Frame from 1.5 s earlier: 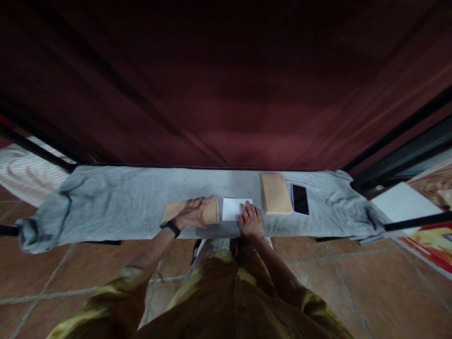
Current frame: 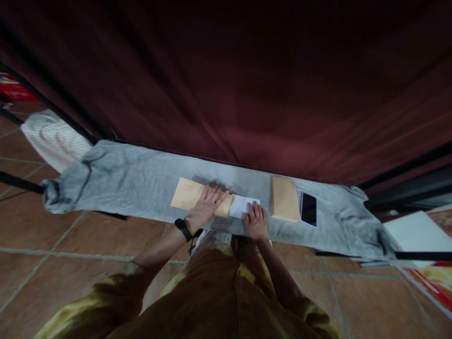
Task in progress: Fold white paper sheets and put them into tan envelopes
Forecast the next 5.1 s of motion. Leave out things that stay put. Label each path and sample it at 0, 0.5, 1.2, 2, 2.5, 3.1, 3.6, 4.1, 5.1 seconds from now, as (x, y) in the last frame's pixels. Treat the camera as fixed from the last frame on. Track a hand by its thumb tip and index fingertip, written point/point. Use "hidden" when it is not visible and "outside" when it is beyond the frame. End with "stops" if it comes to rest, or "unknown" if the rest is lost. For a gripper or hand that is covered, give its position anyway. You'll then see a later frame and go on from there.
tan envelope: (201, 198) (197, 205) (198, 203) (199, 203) (199, 202) (200, 202) (215, 203) (232, 202) (244, 196)
left hand: (214, 214)/(229, 193) (212, 218)/(216, 190) (212, 218)/(218, 190) (213, 217)/(221, 190) (213, 217)/(220, 189) (214, 217)/(222, 190) (227, 219)/(236, 191) (240, 221)/(253, 194) (246, 210)/(242, 192)
right hand: (247, 215)/(249, 205) (256, 209)/(261, 201) (259, 206)/(257, 202) (252, 205)/(248, 203) (252, 202)/(248, 198) (248, 203)/(244, 201) (247, 206)/(243, 209) (253, 212)/(251, 210) (257, 209)/(257, 209)

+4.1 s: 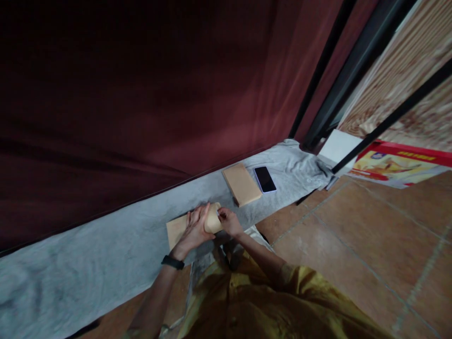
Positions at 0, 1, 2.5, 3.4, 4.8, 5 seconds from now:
tan envelope: (194, 225) (202, 211) (207, 213) (204, 212) stops
left hand: (212, 235)/(208, 204) (208, 224)/(194, 210) (210, 237)/(204, 231) (205, 238)/(200, 232) (217, 209)/(214, 198) (214, 221)/(213, 209)
right hand: (219, 218)/(216, 218) (222, 213)/(222, 213) (227, 224)/(227, 219) (220, 238)/(212, 230) stops

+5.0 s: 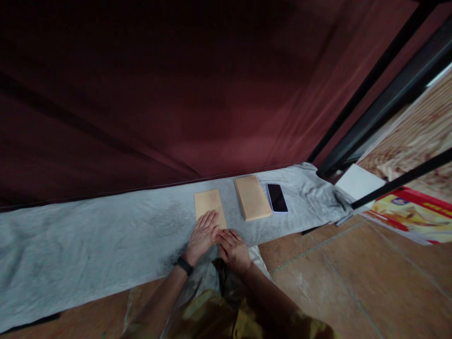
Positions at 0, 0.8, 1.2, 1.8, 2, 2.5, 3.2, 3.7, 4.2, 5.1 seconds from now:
left hand: (217, 228)/(219, 215) (206, 242)/(209, 235) (218, 261)/(219, 245) (217, 257)/(219, 241) (212, 260)/(216, 240) (211, 261)/(210, 243) (218, 252)/(219, 239) (213, 247)/(219, 239) (215, 232)/(217, 229) (211, 241)/(207, 240)
right hand: (221, 248)/(214, 238) (222, 238)/(219, 238) (223, 238)/(220, 236) (224, 241)/(219, 234) (212, 257)/(209, 241) (221, 254)/(220, 238) (226, 251)/(223, 237) (227, 230)/(225, 230) (225, 229)/(221, 228) unknown

